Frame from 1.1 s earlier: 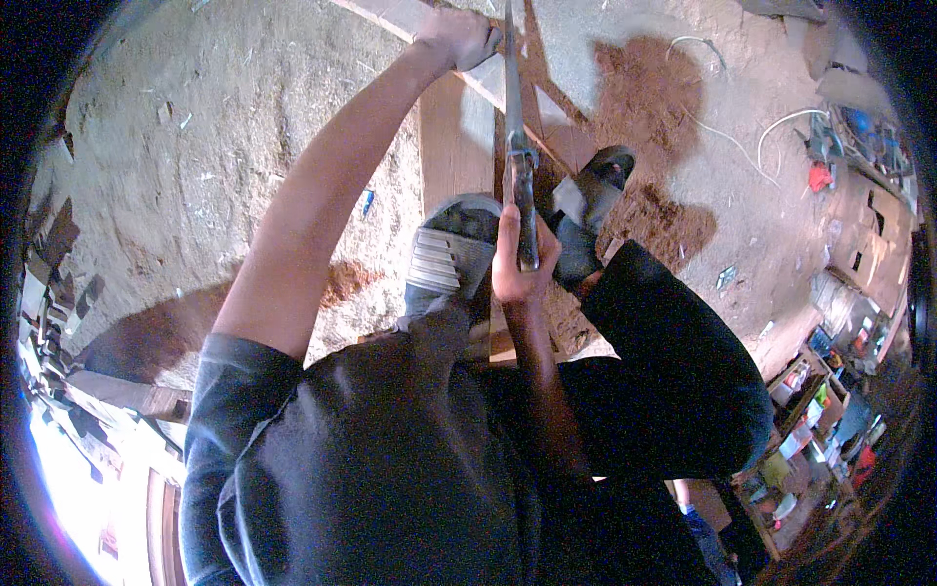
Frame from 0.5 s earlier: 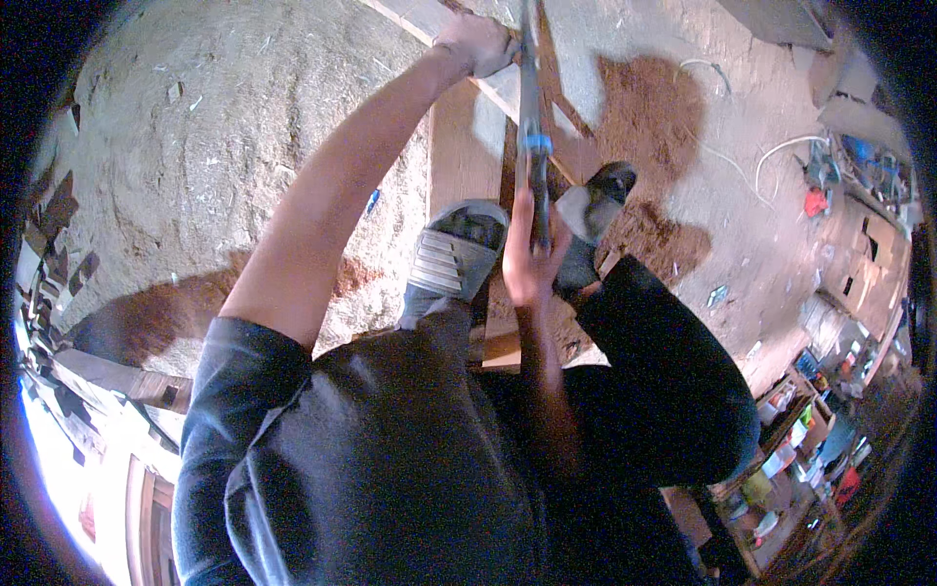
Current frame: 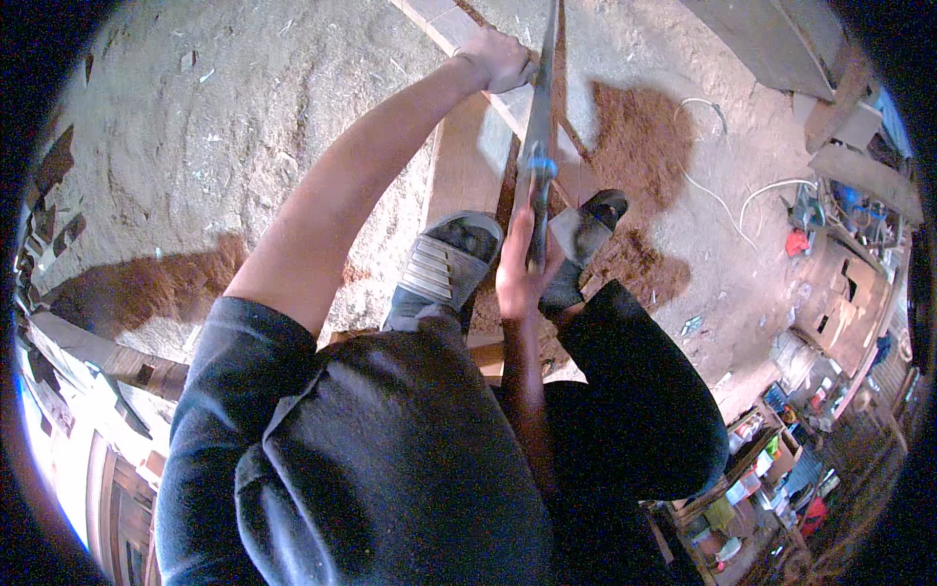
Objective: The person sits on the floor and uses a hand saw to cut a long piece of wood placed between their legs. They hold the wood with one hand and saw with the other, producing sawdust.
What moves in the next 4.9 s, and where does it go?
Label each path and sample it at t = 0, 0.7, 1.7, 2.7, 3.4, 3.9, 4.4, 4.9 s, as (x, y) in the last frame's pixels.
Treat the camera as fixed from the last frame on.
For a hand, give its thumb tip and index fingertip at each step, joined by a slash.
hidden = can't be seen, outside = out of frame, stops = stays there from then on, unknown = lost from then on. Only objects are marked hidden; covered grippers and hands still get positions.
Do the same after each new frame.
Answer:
long narrow wooden plank: (505, 91) (509, 91) (502, 91) (502, 88) (479, 82) (475, 69) (475, 78) (488, 82)
left hand: (533, 69)/(512, 67) (530, 69)/(512, 69) (532, 67)/(509, 66) (533, 67)/(511, 65) outside (457, 2)/(426, 18) (453, 2)/(426, 17) (460, 4)/(437, 14)
right hand: (523, 211)/(516, 231) (521, 207)/(516, 210) (523, 219)/(513, 229) (522, 223)/(526, 208) (530, 235)/(516, 251) (512, 236)/(524, 229) (518, 214)/(514, 224) (516, 201)/(514, 211)

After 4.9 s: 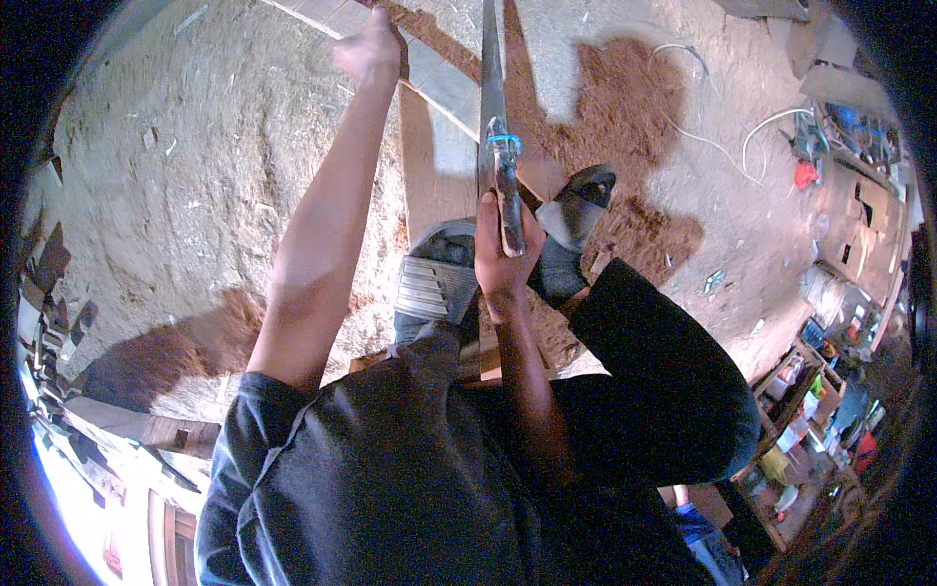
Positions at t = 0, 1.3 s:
hand saw with dark handle: (496, 123) (486, 142)
right hand: (486, 201)/(486, 212) (485, 233)/(484, 241)

